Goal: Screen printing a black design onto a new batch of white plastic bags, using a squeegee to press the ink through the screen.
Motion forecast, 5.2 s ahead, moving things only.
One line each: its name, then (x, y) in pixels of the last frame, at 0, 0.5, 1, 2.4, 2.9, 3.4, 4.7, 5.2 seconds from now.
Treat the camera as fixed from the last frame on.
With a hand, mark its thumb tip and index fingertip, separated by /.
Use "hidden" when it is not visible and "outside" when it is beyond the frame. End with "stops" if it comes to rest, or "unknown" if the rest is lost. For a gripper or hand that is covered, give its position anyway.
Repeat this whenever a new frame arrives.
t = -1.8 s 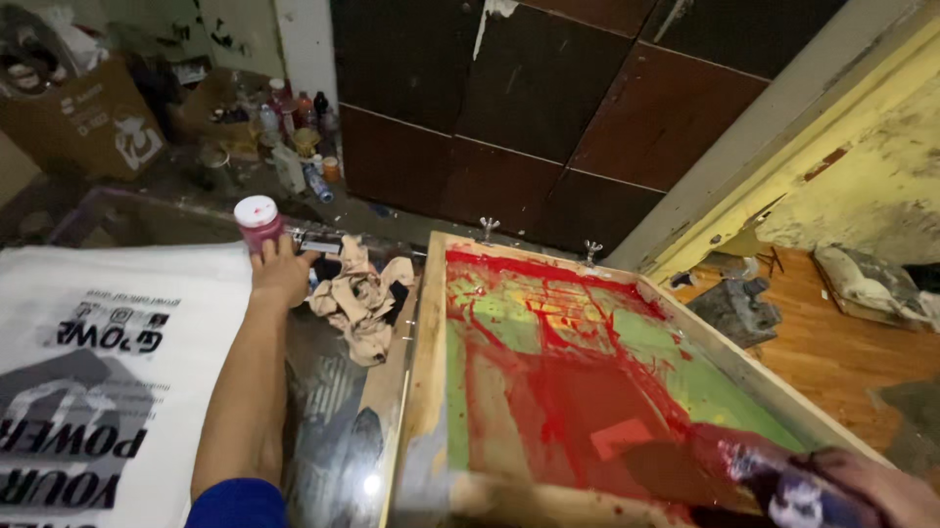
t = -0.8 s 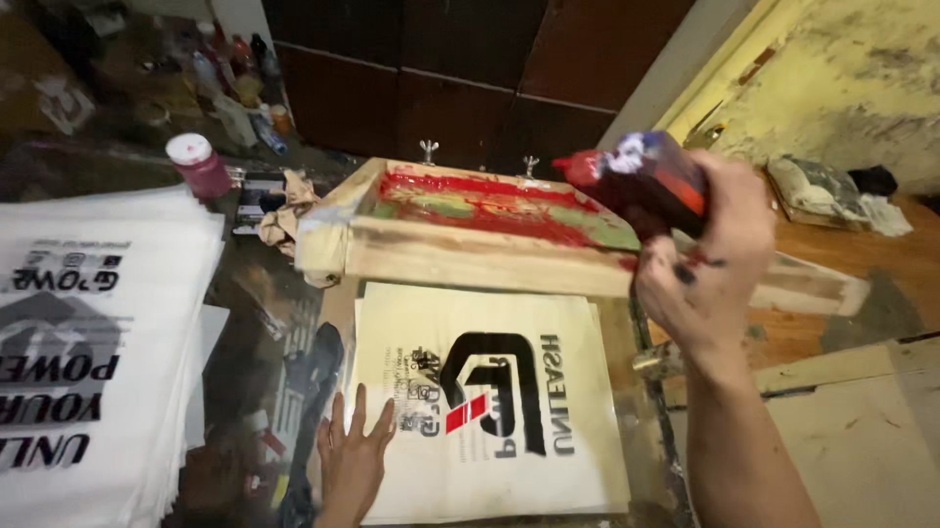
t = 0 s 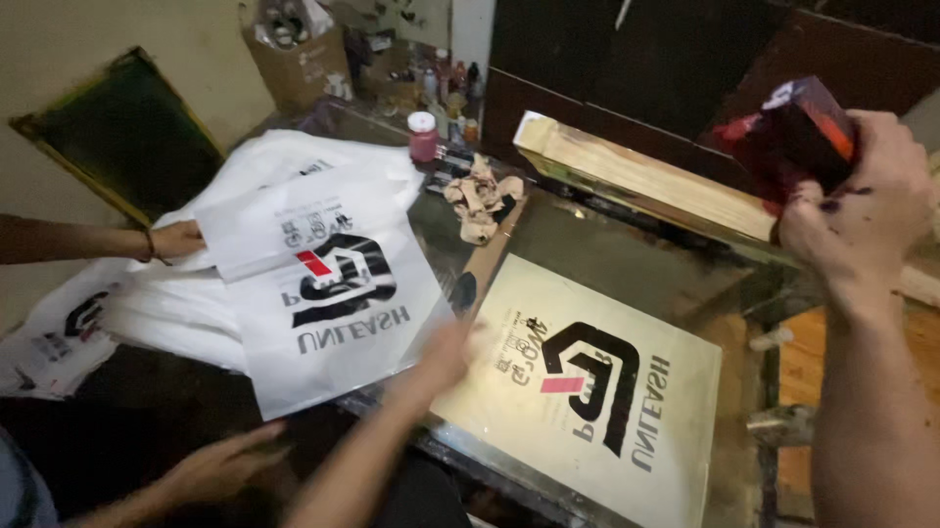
ink-stained squeegee: (789, 139) (791, 122) (797, 117) hidden hidden hidden (671, 306) (593, 301)
wooden screen printing frame: (690, 198) (691, 193) (704, 185) hidden (709, 188) hidden (656, 266) (593, 313)
white printed plastic bag: hidden (290, 185) (286, 260) (623, 435) (592, 430) (567, 385) (597, 391) hidden
left hand: (459, 353)/(482, 324) (517, 479)/(519, 459) (376, 306)/(367, 283) (604, 515)/(598, 451) (475, 405)/(468, 410) (579, 458)/(559, 404) (501, 367)/(492, 341) (475, 417)/(435, 399)
right hand: (813, 194)/(835, 130) (810, 173)/(840, 116) (815, 167)/(844, 111) unknown

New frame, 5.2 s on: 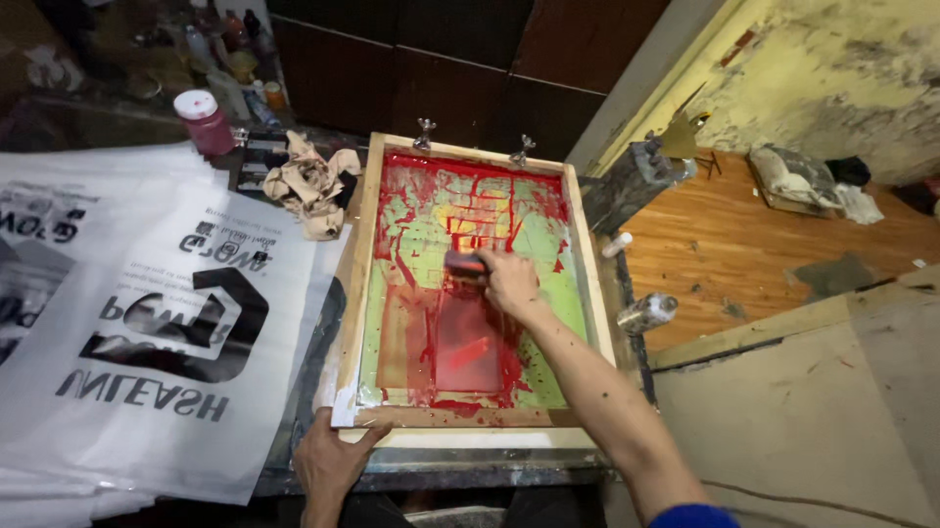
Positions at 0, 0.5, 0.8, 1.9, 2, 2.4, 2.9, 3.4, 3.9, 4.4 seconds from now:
ink-stained squeegee: (467, 267) (465, 335) (465, 318) (634, 95) (628, 84) (624, 62) (617, 46) (612, 48) (610, 60) (609, 72)
wooden screen printing frame: (470, 282) (470, 282) (470, 282) (546, 176) (547, 159) (554, 151) (547, 139) (570, 135) stops
white printed plastic bag: hidden hidden hidden (436, 366) (344, 380) (129, 389) (66, 489) hidden hidden hidden
white printed plastic bag: (176, 323) (176, 323) (176, 323) (176, 323) (176, 323) (176, 323) (176, 323) (314, 371) (510, 348) (536, 349)
left hand: (388, 429)/(337, 429) (388, 427)/(340, 434) (391, 429)/(339, 428) (306, 369)/(314, 340) (209, 348)/(206, 341) (245, 398)/(249, 389) (343, 510)/(368, 464) (375, 444)/(363, 408) (469, 406)/(437, 362) (493, 409)/(462, 367)
right hand: (472, 282)/(473, 263) (494, 352)/(471, 333) (492, 341)/(472, 316) (643, 145)/(664, 79) (650, 143)/(662, 73) (656, 138)/(662, 62) (652, 122)/(660, 48) (646, 104)/(661, 44) (637, 92)/(666, 100) (636, 102)/(670, 100)

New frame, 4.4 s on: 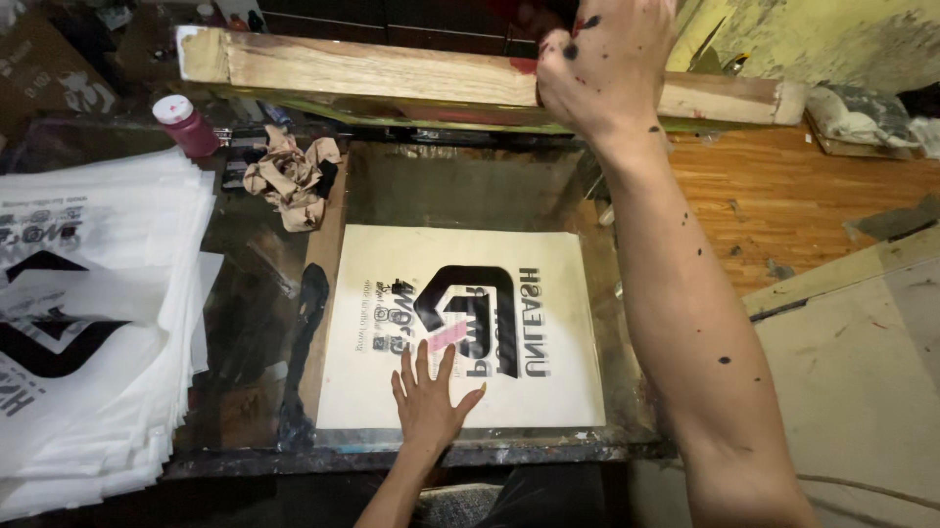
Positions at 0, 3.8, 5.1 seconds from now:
ink-stained squeegee: (532, 15) (419, 173) (446, 307)
wooden screen printing frame: (485, 85) (451, 264) (451, 264)
left hand: (482, 388)/(451, 347) (372, 400)/(339, 398) (369, 406)/(331, 415)
right hand: (572, 45)/(601, 37) (430, 189)/(418, 169) (474, 330)/(455, 296)

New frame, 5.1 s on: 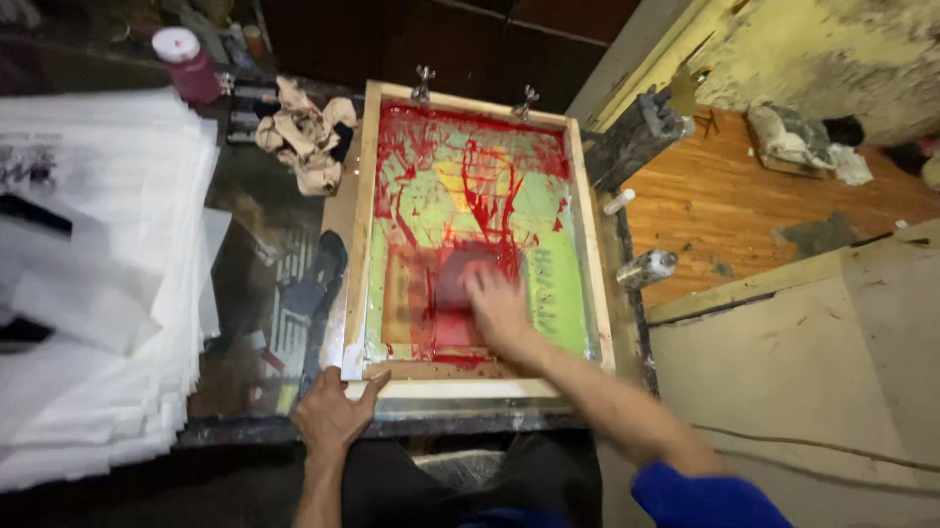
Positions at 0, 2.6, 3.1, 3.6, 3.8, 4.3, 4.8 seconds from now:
ink-stained squeegee: (463, 282) hidden hidden hidden hidden (517, 286) (454, 286)
wooden screen printing frame: (473, 238) hidden hidden (534, 62) (525, 53) (484, 212) (465, 237)
white printed plastic bag: hidden (339, 358) (477, 309) (484, 306) (483, 305) (474, 381) hidden
left hand: (385, 376)/(344, 386) (479, 359)/(471, 303) (434, 330)/(420, 285) (441, 324)/(428, 279) (440, 323)/(428, 277) (361, 336)/(321, 315) (380, 378)/(331, 373)

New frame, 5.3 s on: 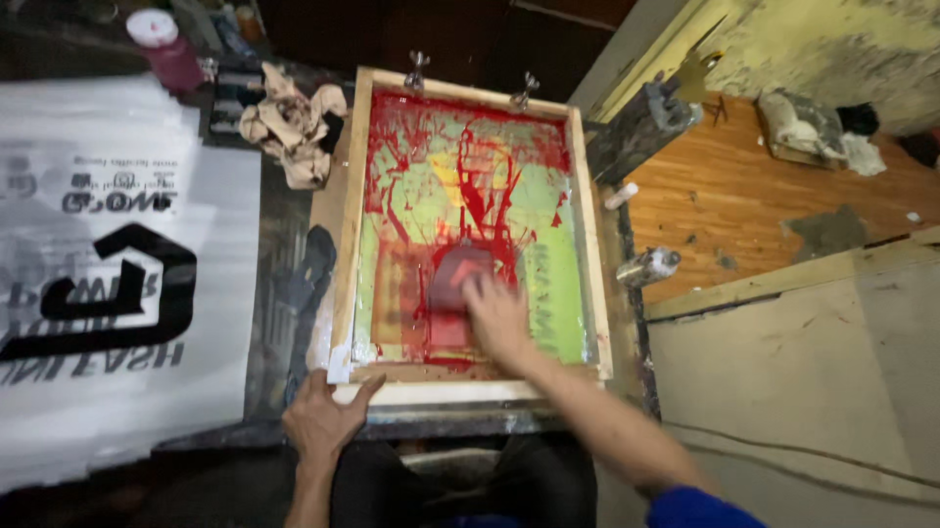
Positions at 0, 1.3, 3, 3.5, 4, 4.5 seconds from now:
ink-stained squeegee: (460, 279) outside hidden outside outside (549, 263)
wooden screen printing frame: (467, 232) (551, 78) (582, 48) (581, 57) (583, 61) (492, 226)
white printed plastic bag: (125, 293) hidden (482, 308) (472, 306) (469, 308) (469, 386)
left hand: (380, 380)/(331, 385) (52, 266)/outside (467, 348)/(441, 300) (465, 340)/(439, 293) (464, 342)/(438, 293) (362, 344)/(333, 334)
right hand: (489, 313)/(464, 283) (688, 76)/outside outside (700, 21)/outside (705, 32)/outside (566, 273)/(571, 231)

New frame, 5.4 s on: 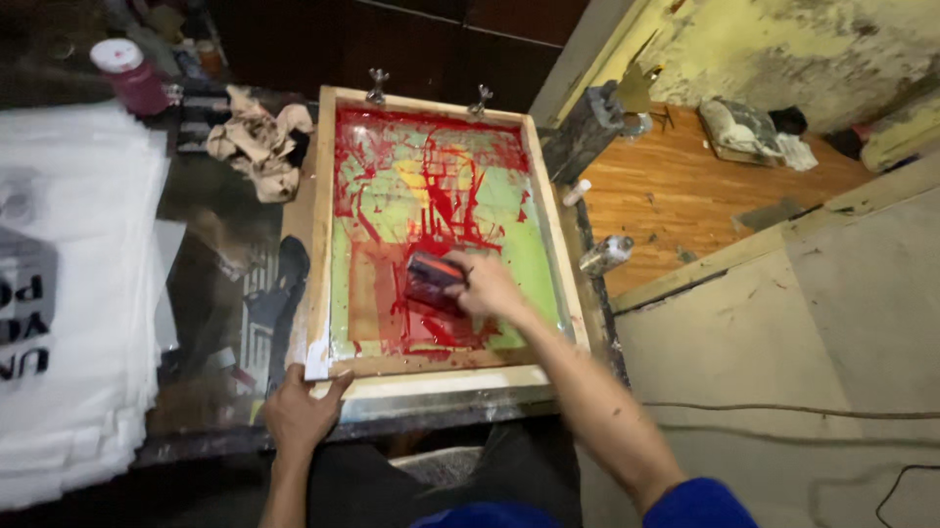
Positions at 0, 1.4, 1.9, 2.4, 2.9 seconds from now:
ink-stained squeegee: (436, 282) (434, 300) (552, 139) outside outside
wooden screen printing frame: (438, 238) (441, 236) (477, 157) (480, 90) (489, 77)
white printed plastic bag: hidden hidden (457, 301) (233, 335) outside
left hand: (348, 376)/(310, 385) (351, 372)/(309, 396) (349, 303)/(307, 290) (30, 259)/(36, 230) (375, 381)/(390, 331)
right hand: (458, 295)/(439, 268) (464, 323)/(438, 294) (567, 171)/(569, 131) (581, 66)/outside (605, 46)/outside

